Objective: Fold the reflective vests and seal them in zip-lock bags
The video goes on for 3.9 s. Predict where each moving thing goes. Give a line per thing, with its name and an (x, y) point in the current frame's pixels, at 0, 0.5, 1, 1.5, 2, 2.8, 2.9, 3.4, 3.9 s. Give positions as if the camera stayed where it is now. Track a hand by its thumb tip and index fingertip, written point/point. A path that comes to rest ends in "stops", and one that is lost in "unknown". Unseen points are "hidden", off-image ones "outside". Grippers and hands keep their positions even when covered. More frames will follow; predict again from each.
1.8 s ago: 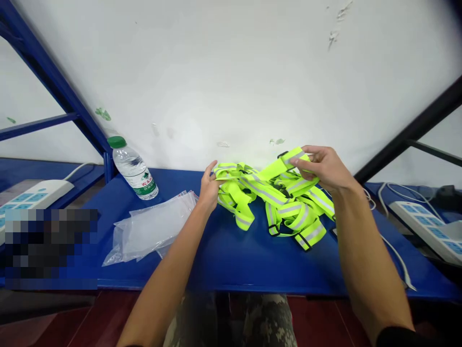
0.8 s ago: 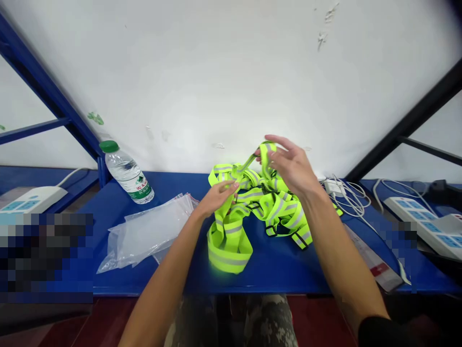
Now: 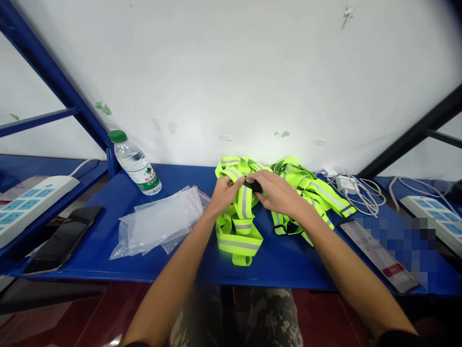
neon yellow reflective strap vest: (233, 168) (233, 168) (233, 168) (233, 173) (247, 160) (248, 169) (243, 173) (244, 180) (255, 173)
neon yellow reflective strap vest: (240, 224) (239, 225) (236, 220) (243, 229) (243, 207) stops
left hand: (247, 178)/(247, 181) (242, 185)/(232, 199) (231, 183)/(217, 198) (257, 224)/(246, 199) (251, 191)/(237, 181) (244, 165)/(241, 171) (241, 164)/(238, 181) (245, 175)/(234, 175) (255, 166)/(247, 160)
right hand: (260, 193)/(245, 181) (259, 199)/(247, 193) (269, 198)/(256, 188) (250, 181)/(247, 173) (260, 153)/(257, 150) (256, 164)/(256, 154) (250, 181)/(247, 165) (261, 183)/(252, 171) (259, 173)/(263, 165)

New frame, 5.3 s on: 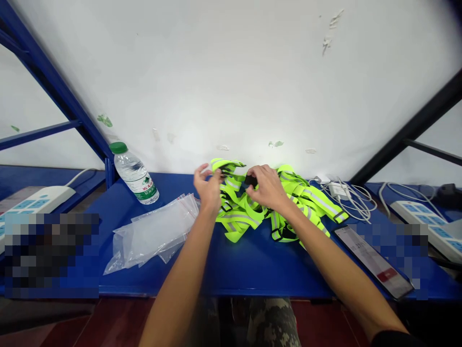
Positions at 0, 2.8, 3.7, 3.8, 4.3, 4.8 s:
neon yellow reflective strap vest: (233, 181) (277, 178) (253, 162) (254, 156) (266, 159) (253, 160)
left hand: (220, 169)/(207, 165) (242, 162)/(232, 154) (251, 121)/(251, 119) (247, 125)/(247, 129) (261, 161)/(260, 157) (278, 150)/(282, 124)
right hand: (251, 187)/(247, 178) (362, 119)/(365, 130) (261, 168)/(260, 163) (278, 152)/(273, 151) (293, 128)/(304, 131) (251, 168)/(252, 156)

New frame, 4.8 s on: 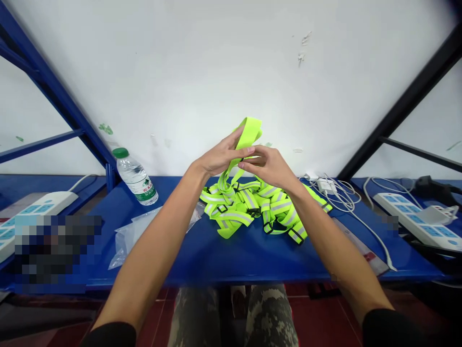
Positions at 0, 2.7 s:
neon yellow reflective strap vest: (240, 159) (247, 129)
left hand: (258, 150)/(262, 128) (247, 160)/(248, 141)
right hand: (238, 166)/(239, 156) (247, 104)/(248, 104)

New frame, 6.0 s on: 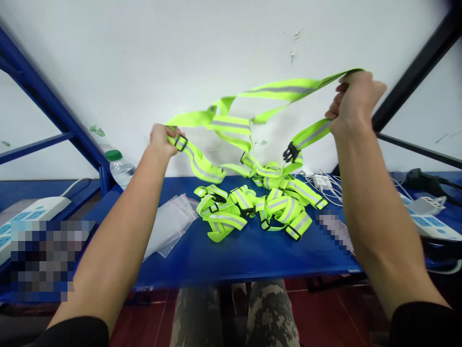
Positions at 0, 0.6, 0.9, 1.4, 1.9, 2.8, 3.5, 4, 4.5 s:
neon yellow reflective strap vest: (235, 130) (238, 181) (240, 183) (235, 165) (236, 170) (235, 184) (240, 183) (243, 177) (247, 180)
left hand: (184, 123)/(179, 130) (227, 199)/(221, 186) (219, 190)/(222, 179) (200, 136)/(200, 137) (205, 151)/(206, 138) (225, 162)/(225, 163) (230, 143)/(227, 144) (225, 184)/(230, 176) (227, 188)/(235, 165)
right hand: (346, 73)/(340, 83) (262, 175)/(257, 159) (262, 195)/(256, 187) (262, 141)/(263, 132) (281, 115)/(278, 122) (250, 161)/(252, 165) (233, 167)/(239, 162) (249, 155)/(253, 158) (247, 149)/(250, 153)

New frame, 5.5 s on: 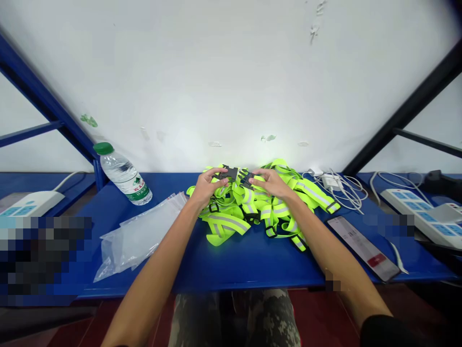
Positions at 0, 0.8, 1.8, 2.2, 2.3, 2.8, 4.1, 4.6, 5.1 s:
neon yellow reflective strap vest: (237, 190) (236, 190) (237, 191) (237, 192) (237, 192) (237, 192) (234, 177) (241, 176) (252, 185)
left hand: (231, 181)/(227, 171) (223, 175)/(225, 171) (228, 178)/(228, 171) (229, 179)/(229, 172) (229, 179)/(229, 172) (229, 179)/(230, 173) (198, 157)/(190, 141) unknown
right hand: (248, 180)/(248, 177) (252, 180)/(252, 179) (250, 185)/(246, 185) (250, 187)/(246, 189) (250, 187)/(247, 189) (248, 189)/(247, 191) (277, 175)/(293, 174) (303, 171)/(295, 171) (322, 165)/(316, 163)

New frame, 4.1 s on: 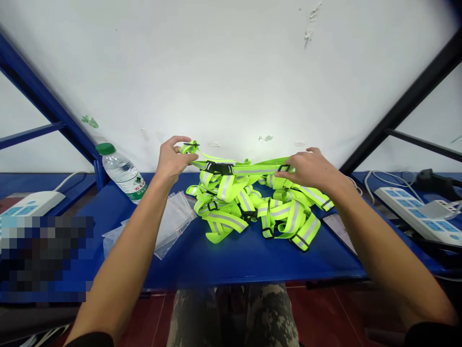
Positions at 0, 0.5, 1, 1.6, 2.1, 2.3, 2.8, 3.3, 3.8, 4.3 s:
neon yellow reflective strap vest: (232, 176) (239, 175) (250, 184) (246, 134) (229, 126) (235, 188) (249, 194) (218, 182) (191, 139) (202, 151)
neon yellow reflective strap vest: (224, 217) (224, 217) (224, 217) (224, 217) (224, 217) (224, 217) (224, 217) (224, 217) (223, 209) (294, 154)
right hand: (274, 174)/(289, 173) (298, 169)/(291, 170) (316, 164)/(310, 162) (307, 116)/(311, 123) (204, 187)/(210, 194) (225, 221)/(237, 228) (259, 183)/(254, 185) (227, 193)/(235, 189) (221, 212)/(217, 201) (305, 128)/(311, 122)

